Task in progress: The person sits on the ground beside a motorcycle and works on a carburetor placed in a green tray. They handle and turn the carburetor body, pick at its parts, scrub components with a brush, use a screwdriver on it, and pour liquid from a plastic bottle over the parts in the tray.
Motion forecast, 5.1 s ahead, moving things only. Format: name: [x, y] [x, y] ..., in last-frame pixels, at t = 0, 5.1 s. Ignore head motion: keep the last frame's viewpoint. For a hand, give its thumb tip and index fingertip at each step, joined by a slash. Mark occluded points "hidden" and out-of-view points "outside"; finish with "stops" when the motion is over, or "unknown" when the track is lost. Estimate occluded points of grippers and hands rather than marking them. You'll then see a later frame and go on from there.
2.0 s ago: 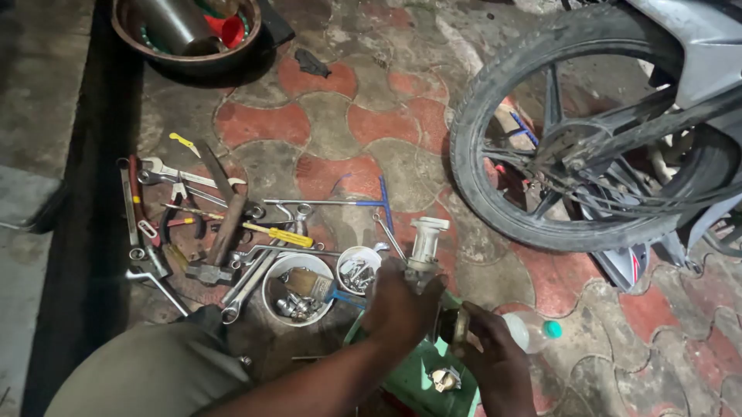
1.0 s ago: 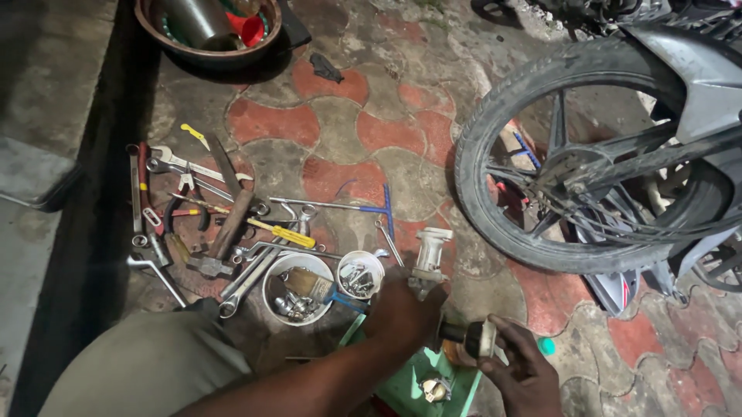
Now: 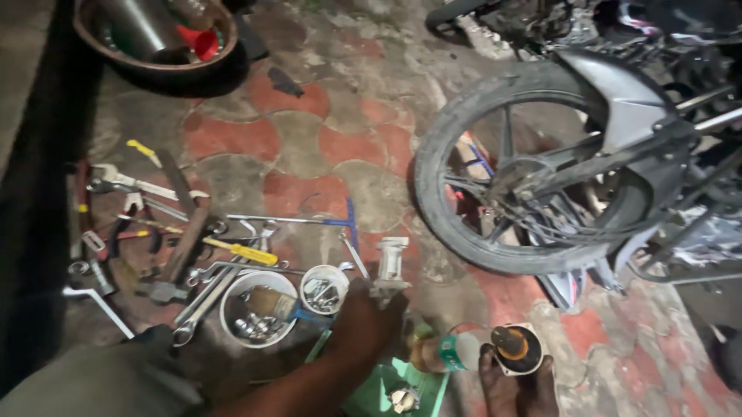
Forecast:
black carburetor slide with diaphragm: [511, 344] [398, 391]
round metal carburetor cap: [521, 356] [392, 391]
left hand: [403, 298]/[382, 294] [392, 261]/[377, 256]
right hand: [555, 359]/[522, 332] [409, 382]/[396, 376]

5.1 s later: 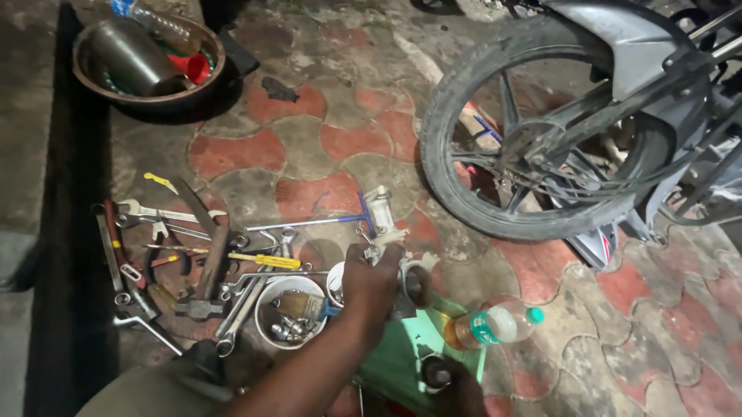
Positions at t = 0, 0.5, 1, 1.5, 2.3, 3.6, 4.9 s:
silver carburetor body: [394, 255] [399, 266] [406, 273] [408, 271] [452, 281] [468, 327] [566, 342]
black carburetor slide with diaphragm: [437, 374] [463, 403] outside outside outside stops
round metal carburetor cap: [431, 374] [457, 403] outside outside outside stops
left hand: [400, 245]/[387, 243] [403, 258]/[398, 257] [409, 265]/[398, 264] [415, 262]/[405, 263] [444, 262]/[455, 250] [480, 309]/[468, 291] [465, 282]/[462, 275]

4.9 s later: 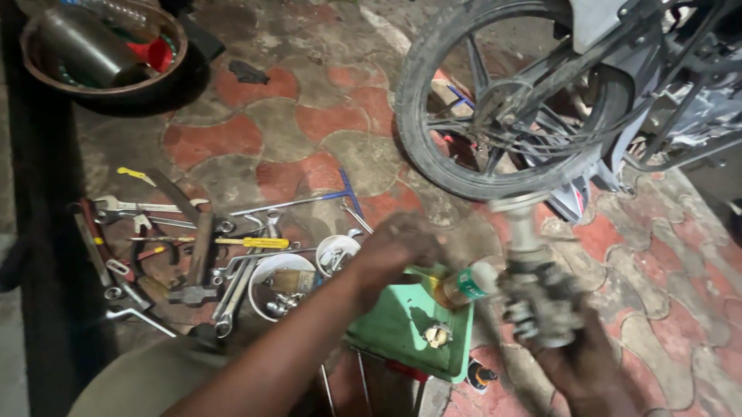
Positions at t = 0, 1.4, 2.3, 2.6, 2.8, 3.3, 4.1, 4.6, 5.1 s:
silver carburetor body: [536, 290] [603, 326] [527, 344] [506, 349] [492, 352] [492, 338] stops
black carburetor slide with diaphragm: [482, 375] [482, 375] [482, 375] [482, 375] [482, 375] [476, 376] [486, 317] [508, 300] [503, 291]
round metal carburetor cap: [473, 375] [473, 375] [473, 375] [473, 375] [473, 375] [466, 376] [471, 317] [488, 305] [480, 290]
left hand: [437, 243]/[434, 237] [418, 237]/[416, 233] [423, 252]/[419, 249] [424, 253]/[419, 249] [426, 251]/[420, 247] [427, 256]/[420, 251] [445, 299]/[442, 292] [467, 294]/[478, 287] [468, 294]/[467, 276]
right hand: [580, 305]/[536, 281] [599, 319]/[608, 292] [476, 314]/[486, 314] [476, 322]/[483, 310] [476, 336]/[485, 307] [479, 373]/[500, 370] [507, 329]/[519, 331] [502, 319]/[510, 284] [482, 328]/[481, 313]

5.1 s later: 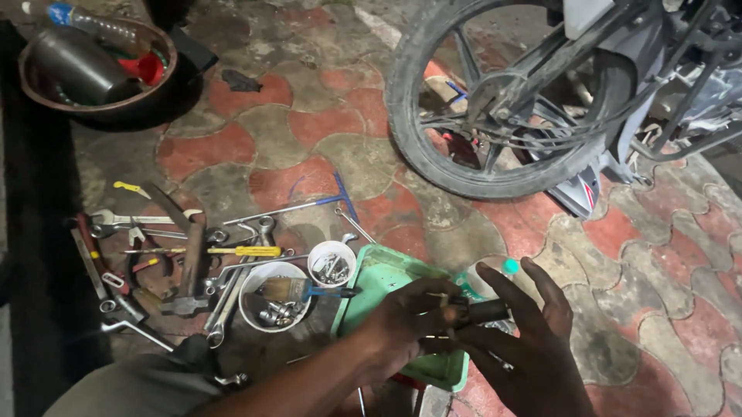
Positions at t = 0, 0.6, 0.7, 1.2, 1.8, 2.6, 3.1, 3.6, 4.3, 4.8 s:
black carburetor slide with diaphragm: [478, 313] [426, 318] [418, 321] [411, 324] [450, 312] [484, 324] [515, 320] [453, 341] [477, 331] [463, 326]
round metal carburetor cap: [448, 315] [387, 320] [379, 322] [368, 328] [396, 335] [426, 286] [400, 232] [466, 281] [481, 274] [479, 269]
long thin coil spring: hidden hidden hidden hidden hidden [448, 279] [409, 201] [454, 251] [454, 245] [449, 246]
left hand: [453, 311]/[455, 290] [451, 315]/[453, 296] [451, 315]/[453, 295] [448, 309]/[453, 295] [450, 312]/[443, 313] [445, 277]/[429, 296] [381, 210]/[386, 229] [428, 260]/[430, 275] [434, 256]/[436, 263] [439, 256]/[432, 260]
right hand: [466, 349]/[463, 333] [465, 343]/[463, 327] [468, 341]/[466, 325] [481, 330]/[485, 322] [496, 312]/[486, 310] [488, 336]/[464, 302] [477, 341]/[488, 289] [421, 373]/[433, 320] [435, 351]/[448, 322] [429, 347]/[442, 318]

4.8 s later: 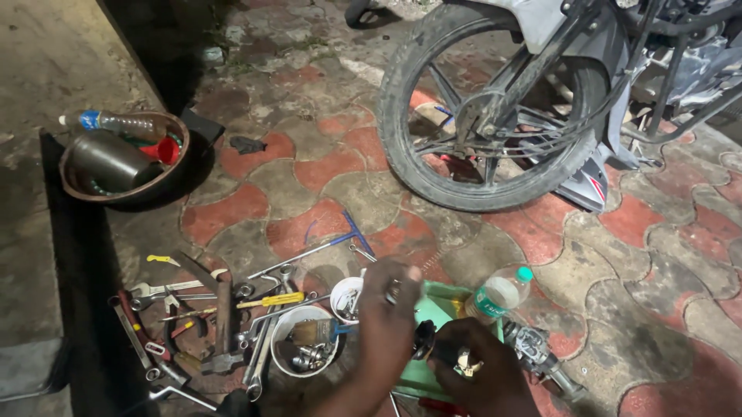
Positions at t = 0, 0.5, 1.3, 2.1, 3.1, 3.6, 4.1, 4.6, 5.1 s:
black carburetor slide with diaphragm: [431, 343] [433, 340] [465, 330] [448, 341] [525, 342] [529, 375] [532, 398] [518, 397] [518, 397]
round metal carburetor cap: [401, 291] [380, 276] [405, 286] [426, 333] hidden hidden hidden hidden [435, 358]
long thin coil spring: [427, 265] [401, 241] [403, 247] [436, 282] [440, 279] [414, 276] [420, 269] [439, 272] [469, 356]
left hand: [418, 277]/[414, 281] [385, 260]/[386, 261] [386, 263]/[403, 265] [418, 293]/[460, 307] [418, 300]/[432, 308] [395, 283]/[413, 300] [396, 278]/[416, 295] [413, 287]/[436, 308] [454, 331]/[456, 351]
right hand: [435, 367]/[443, 335] [438, 363]/[448, 334] [476, 347]/[467, 316] [448, 366]/[454, 324] [532, 355]/[527, 349] unknown

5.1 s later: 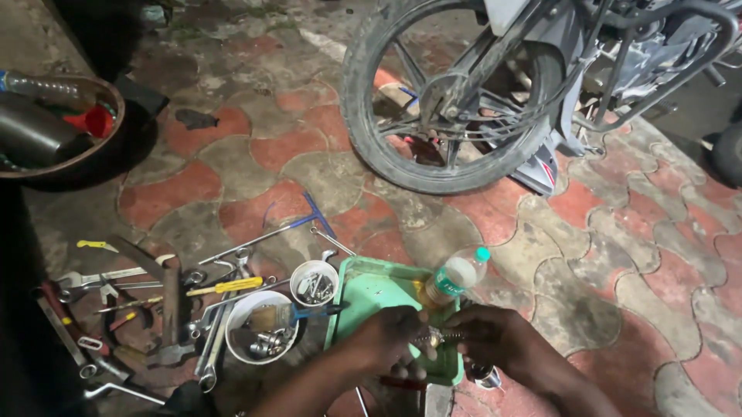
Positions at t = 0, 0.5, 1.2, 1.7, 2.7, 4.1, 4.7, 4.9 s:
left hand: [424, 315]/[425, 334] [382, 274]/[378, 269] [372, 275]/[367, 268] [367, 266]/[359, 233] [348, 253]/[362, 247] [317, 237]/[323, 236] stops
right hand: [463, 348]/[449, 327] [492, 343]/[495, 341] [461, 336]/[471, 338] [491, 206]/[426, 174] [354, 339]/[361, 300] [475, 350]/[458, 331] [434, 343]/[430, 340] [443, 325]/[442, 324]

